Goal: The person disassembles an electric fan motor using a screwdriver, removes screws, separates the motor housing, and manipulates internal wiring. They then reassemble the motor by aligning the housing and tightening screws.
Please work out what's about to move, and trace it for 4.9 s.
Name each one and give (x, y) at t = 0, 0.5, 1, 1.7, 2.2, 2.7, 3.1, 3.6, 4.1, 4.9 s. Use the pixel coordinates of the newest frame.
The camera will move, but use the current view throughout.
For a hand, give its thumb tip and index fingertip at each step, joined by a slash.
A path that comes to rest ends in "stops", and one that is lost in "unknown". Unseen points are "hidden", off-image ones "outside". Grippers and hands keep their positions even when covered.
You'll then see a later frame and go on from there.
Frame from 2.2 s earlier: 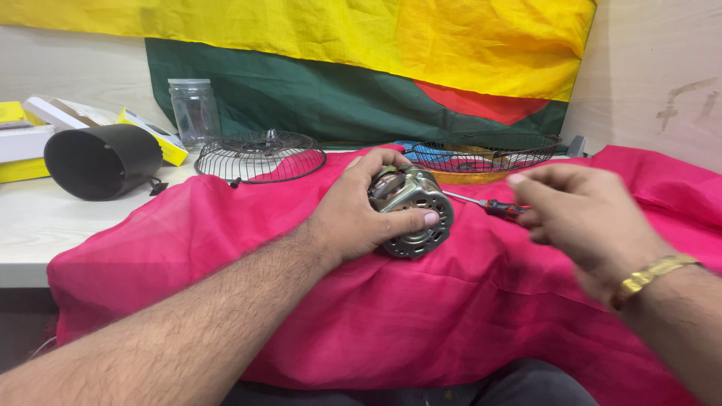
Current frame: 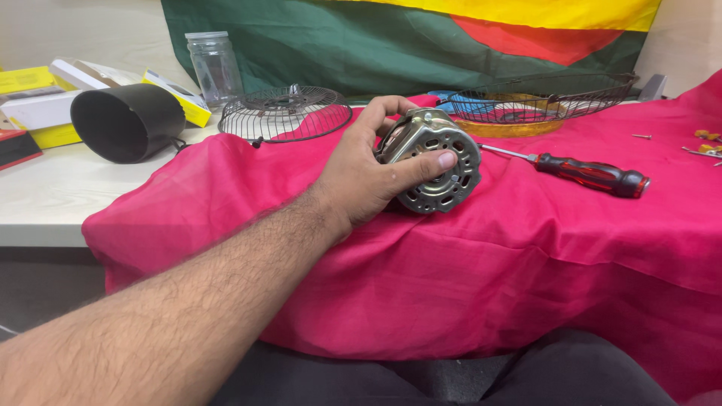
metal fan motor: (432, 161) (434, 163) (435, 163) (448, 179) stops
small metal screw: hidden hidden hidden (481, 117) (467, 120) (470, 123) stops
left hand: (447, 159)/(423, 113) (449, 165)/(424, 113) (452, 169)/(429, 108) (457, 207)/(459, 126) stops

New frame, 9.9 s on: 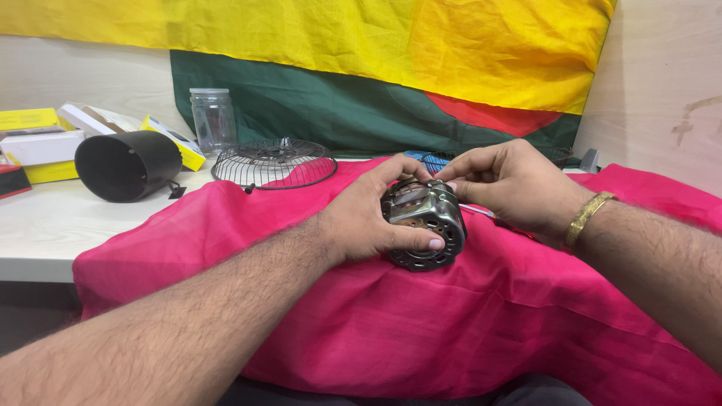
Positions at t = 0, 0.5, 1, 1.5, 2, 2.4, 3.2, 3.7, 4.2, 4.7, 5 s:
right hand: (448, 191)/(435, 185) (442, 183)/(435, 188) (439, 187)/(444, 189) (438, 188)/(446, 191) (432, 182)/(448, 186) (439, 174)/(445, 184) (438, 176)/(451, 181) (451, 174)/(455, 178) (450, 169)/(454, 175) (446, 171)/(449, 176) (454, 171)/(453, 176)

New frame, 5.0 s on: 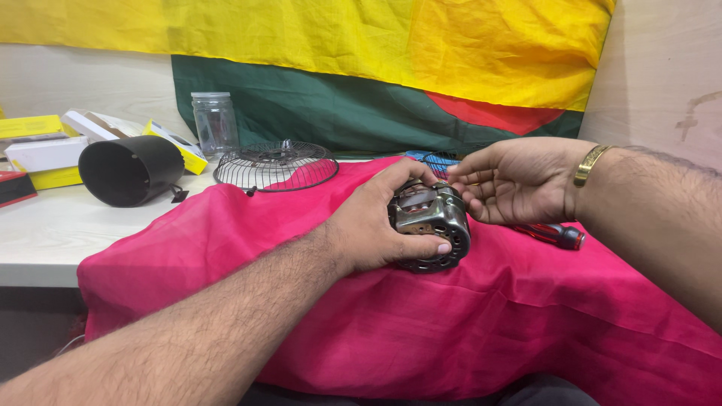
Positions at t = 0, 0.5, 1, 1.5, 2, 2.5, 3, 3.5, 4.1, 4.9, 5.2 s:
right hand: (454, 170)/(454, 175) (442, 174)/(447, 176) (442, 173)/(448, 174) (447, 173)/(451, 178) (446, 176)/(449, 181) (451, 176)/(448, 179) (449, 175)/(446, 177) (444, 174)/(449, 182) (450, 186)/(453, 193) (443, 172)/(453, 189) (451, 175)/(452, 184)

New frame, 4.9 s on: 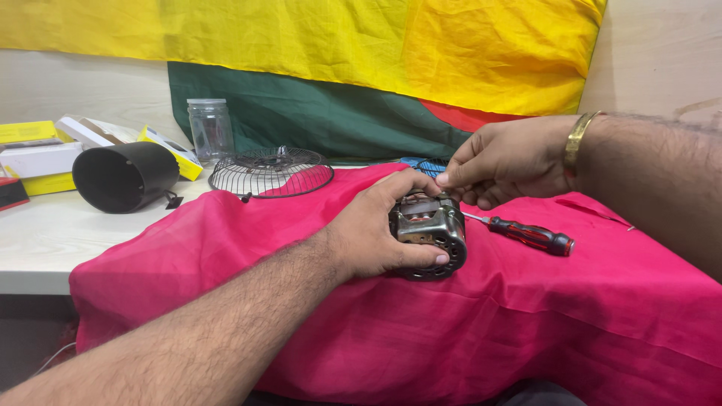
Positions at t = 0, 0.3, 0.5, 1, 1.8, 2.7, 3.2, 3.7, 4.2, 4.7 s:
right hand: (441, 178)/(451, 195) (448, 182)/(449, 190) (448, 185)/(449, 192) (444, 183)/(452, 188) (451, 179)/(445, 186) (449, 190)/(448, 196) stops

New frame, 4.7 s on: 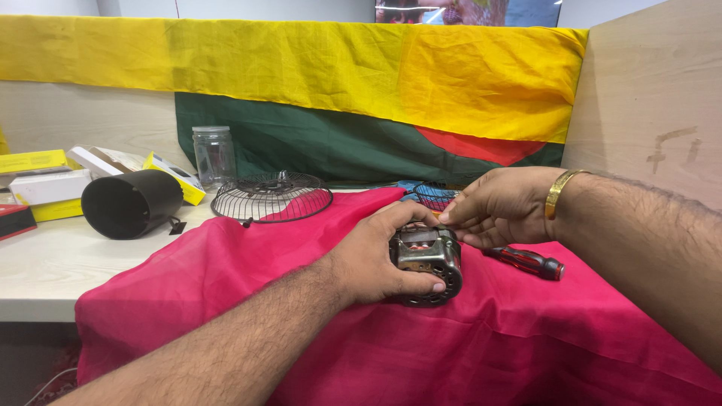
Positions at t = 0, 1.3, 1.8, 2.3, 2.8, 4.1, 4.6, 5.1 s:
metal fan motor: (426, 264) (411, 262) (401, 261) (411, 257) (422, 264) (409, 259) stops
small metal screw: (442, 224) (431, 224) (436, 232) (444, 235) hidden (437, 237) stops
left hand: (438, 293)/(437, 232) (417, 286)/(431, 214) (399, 279)/(409, 220) (427, 261)/(392, 227) (442, 242)/(397, 231) (409, 241)/(392, 218) stops
right hand: (443, 214)/(447, 217) (441, 228)/(427, 223) (443, 238)/(433, 238) (447, 242)/(439, 241) (453, 227)/(452, 229) (446, 242)/(438, 242) (440, 241)/(444, 235) (451, 252)/(446, 238)

